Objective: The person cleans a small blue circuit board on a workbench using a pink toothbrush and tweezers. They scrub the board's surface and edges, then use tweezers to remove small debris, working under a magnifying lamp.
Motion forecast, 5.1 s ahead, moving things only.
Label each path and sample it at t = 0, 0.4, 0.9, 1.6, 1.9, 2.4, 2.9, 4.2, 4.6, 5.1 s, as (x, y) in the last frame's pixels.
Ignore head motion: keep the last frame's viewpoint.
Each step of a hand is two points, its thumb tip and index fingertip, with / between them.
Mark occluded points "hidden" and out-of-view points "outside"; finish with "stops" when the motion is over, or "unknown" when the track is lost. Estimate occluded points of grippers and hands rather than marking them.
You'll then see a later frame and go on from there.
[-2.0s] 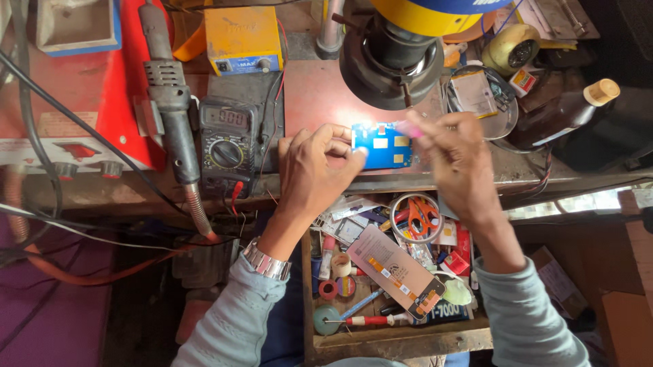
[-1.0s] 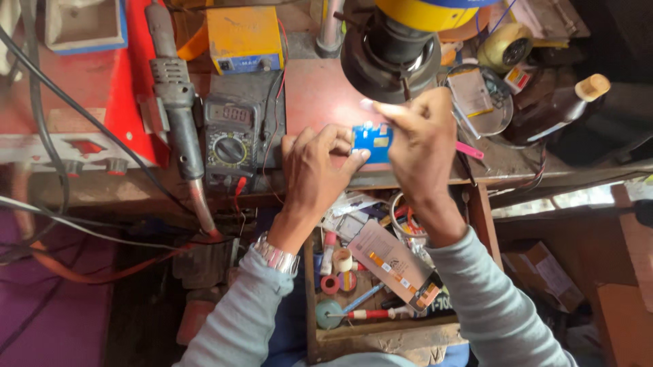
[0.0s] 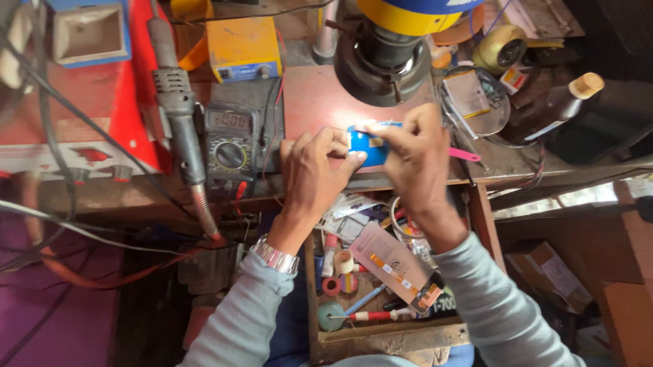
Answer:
pink toothbrush: (420, 144) (410, 143) (422, 131) (408, 171) (406, 173) (394, 172) (405, 167) (432, 168) (417, 172) (412, 173)
left hand: (362, 155)/(346, 146) (362, 157)/(347, 147) (361, 153)/(346, 147) (358, 149)/(351, 144) (351, 150)/(351, 143) (349, 149)/(351, 146) (351, 150)/(345, 151) (349, 154)/(350, 148) (331, 153)/(337, 146) (330, 153)/(339, 147)
right hand: (385, 140)/(372, 127) (377, 141)/(367, 129) (406, 133)/(404, 115) (404, 162)/(403, 153) (393, 163)/(398, 138) (377, 170)/(376, 145) (388, 165)/(388, 136) (409, 158)/(408, 131) (399, 166)/(401, 143) (393, 164)/(395, 151)

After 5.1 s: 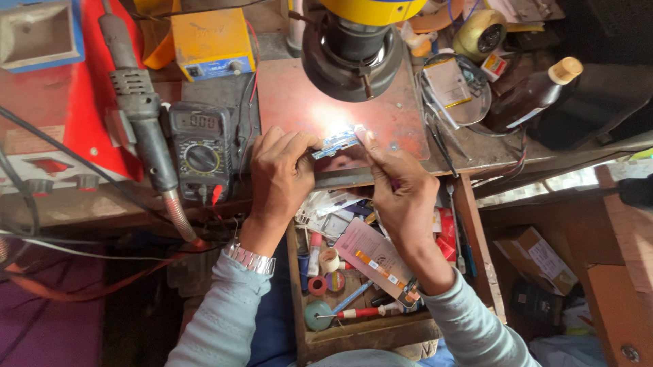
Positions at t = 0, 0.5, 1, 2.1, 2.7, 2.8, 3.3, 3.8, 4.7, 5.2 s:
small blue circuit board: (339, 142) (337, 147) (338, 141) (345, 132) (347, 136) stops
pink toothbrush: (386, 168) (384, 172) (383, 167) (474, 230) (452, 219) (452, 219) (452, 219) (454, 213) (392, 261) (392, 261)
phone screen with orange flex cable: (377, 261) (377, 261) (377, 261) (377, 261) (377, 261) (377, 261) (369, 250) (369, 272) stops
T-7000 glue tube: (404, 305) (404, 305) (404, 305) (404, 305) (404, 305) (404, 305) (422, 298) (433, 300) stops
left hand: (307, 151)/(315, 145) (305, 152)/(319, 142) (334, 152)/(335, 137) (339, 142)/(339, 132) (338, 142)/(345, 126) stops
right hand: (371, 159)/(372, 146) (368, 158)/(369, 145) (372, 157)/(371, 136) (462, 217)/(469, 186) (459, 296)/(454, 285) (440, 299)/(435, 286) (415, 269)/(437, 215) (445, 225)/(453, 202) (457, 238)/(457, 230) (445, 273)/(434, 232)

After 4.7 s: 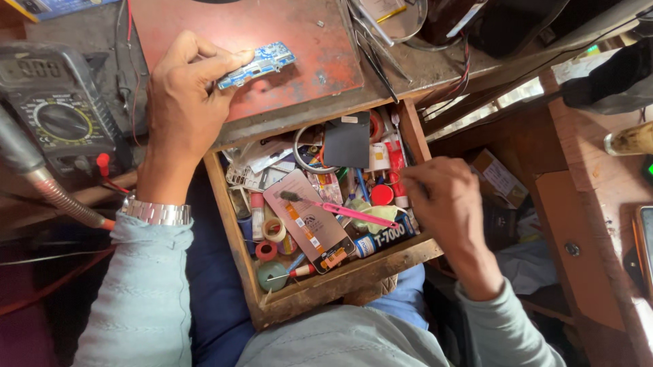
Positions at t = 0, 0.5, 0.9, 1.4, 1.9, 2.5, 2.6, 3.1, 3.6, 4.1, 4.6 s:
small blue circuit board: (256, 65) (255, 69) (255, 71) (254, 84) (253, 75) (256, 79) (257, 77) (250, 69) stops
dark metal tweezers: (377, 71) (377, 71) (377, 71) (377, 71) (379, 79) (396, 109) (391, 104) (355, 105) (315, 72) (315, 86) (298, 90)
left hand: (240, 77)/(245, 55) (241, 80)/(245, 58) (241, 81)/(244, 63) (230, 98)/(238, 75) (235, 90)/(238, 67) (234, 92)/(242, 66) (232, 92)/(242, 65) (235, 83)/(240, 57) (231, 86)/(241, 56) (232, 85)/(241, 59) (231, 83)/(239, 61)
right hand: (404, 180)/(403, 171) (395, 220)/(379, 176) (379, 211)/(368, 197) (400, 157)/(403, 137) (382, 103)/(393, 85) (409, 128)/(383, 95) (403, 133)/(383, 103) (348, 106)/(330, 123) (319, 93)/(307, 83) (313, 90)/(313, 64) (301, 99)/(297, 72)

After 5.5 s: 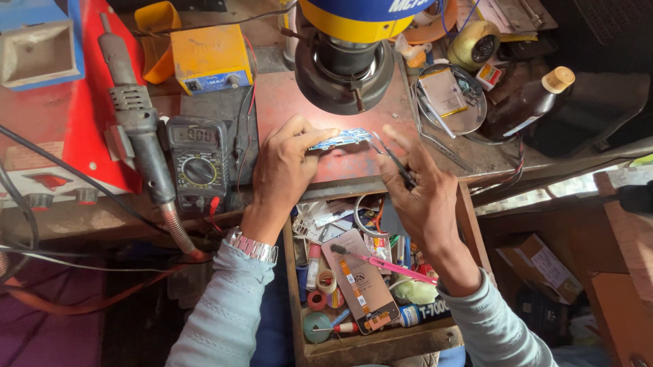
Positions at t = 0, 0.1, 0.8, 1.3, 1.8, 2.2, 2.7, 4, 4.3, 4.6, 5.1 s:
right hand: (381, 161)/(385, 136) (381, 162)/(382, 143) (376, 161)/(372, 145) (381, 167)/(377, 150) (379, 165)/(376, 149) (380, 170)/(377, 153) (380, 164)/(378, 149) (381, 163)/(377, 151) (383, 160)/(378, 148) (383, 161)/(379, 149) (388, 164)/(382, 152)

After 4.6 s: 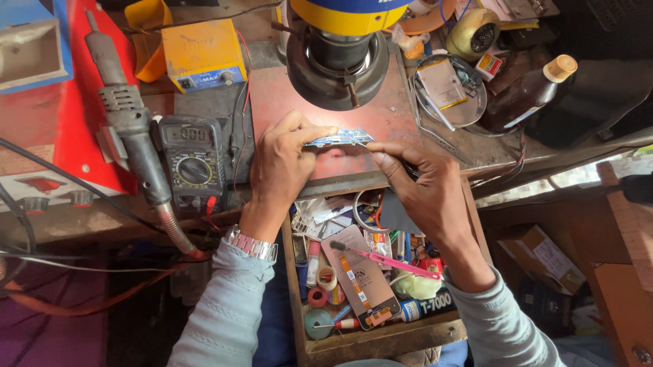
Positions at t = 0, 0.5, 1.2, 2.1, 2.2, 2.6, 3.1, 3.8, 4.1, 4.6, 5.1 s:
dark metal tweezers: (393, 159) (402, 158) (405, 149) (381, 161) (380, 161) (383, 159) (388, 155) (385, 155) (380, 155) (384, 154) (368, 157)
left hand: (314, 146)/(332, 128) (312, 144)/(333, 128) (325, 147)/(334, 128) (320, 148)/(335, 131) (320, 149)/(334, 130) (317, 146)/(336, 130) (318, 144)/(336, 129) (320, 142)/(335, 129) (318, 142)/(334, 128) (318, 142)/(335, 127) (329, 142)/(327, 129)
right hand: (380, 157)/(376, 145) (386, 160)/(379, 148) (394, 150)/(390, 131) (378, 164)/(372, 149) (377, 166)/(370, 149) (377, 171)/(364, 149) (386, 164)/(373, 145) (385, 170)/(368, 147) (381, 170)/(361, 147) (387, 164)/(366, 147) (365, 165)/(366, 140)

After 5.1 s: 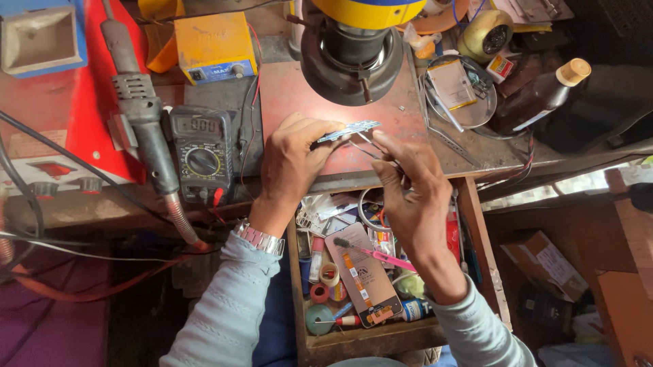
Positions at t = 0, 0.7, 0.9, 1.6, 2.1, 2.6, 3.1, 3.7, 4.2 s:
dark metal tweezers: (380, 155) (372, 148) (371, 148) (372, 148) (370, 154) (372, 151) (372, 149) stops
right hand: (377, 163)/(379, 138) (368, 158)/(360, 144) (367, 158)/(357, 143) (371, 160)/(352, 140) (364, 155)/(353, 141) (373, 167)/(354, 145) (374, 163)/(353, 141) (376, 164)/(344, 142) (381, 158)/(354, 140)

